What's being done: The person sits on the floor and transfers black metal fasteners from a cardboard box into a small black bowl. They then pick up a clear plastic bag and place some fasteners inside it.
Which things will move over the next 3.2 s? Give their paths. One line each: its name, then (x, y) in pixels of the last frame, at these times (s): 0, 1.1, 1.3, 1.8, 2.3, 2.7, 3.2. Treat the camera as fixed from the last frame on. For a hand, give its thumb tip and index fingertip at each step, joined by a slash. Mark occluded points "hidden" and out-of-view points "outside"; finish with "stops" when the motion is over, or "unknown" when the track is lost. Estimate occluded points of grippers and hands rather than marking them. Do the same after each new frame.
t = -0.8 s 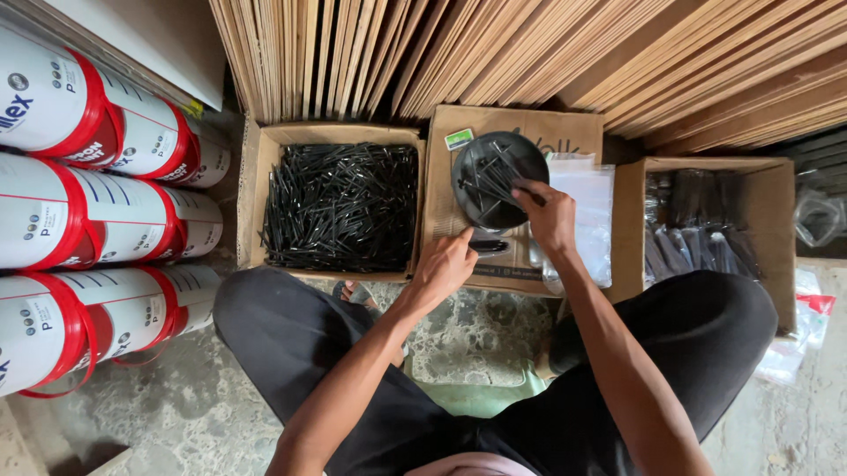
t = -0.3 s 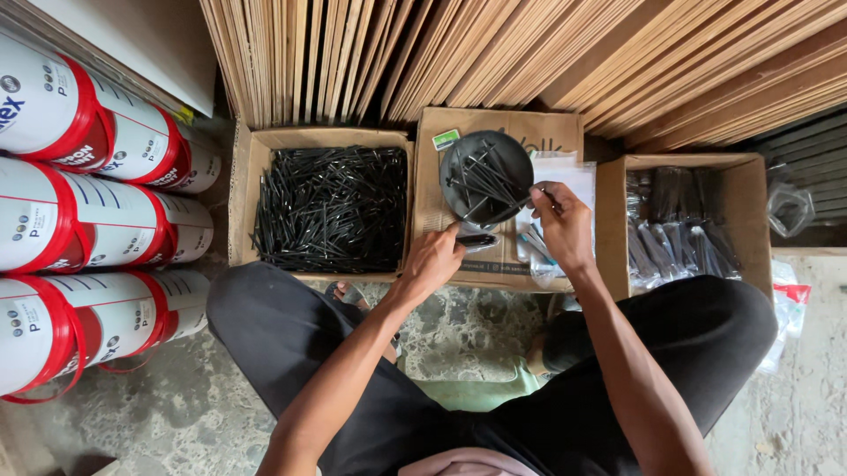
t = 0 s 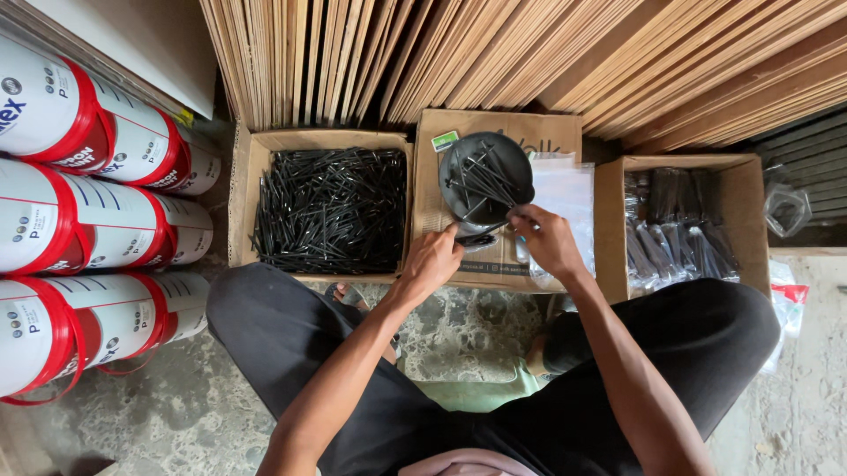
black metal nail: hidden hidden (504, 201) (534, 196) (484, 225) hidden hidden
right hand: (514, 221)/(509, 217) (500, 216)/(500, 207) (501, 211)/(501, 207) (530, 181)/(527, 184) (499, 220)/(495, 225) (498, 217)/(502, 210) (498, 213)/(505, 207)

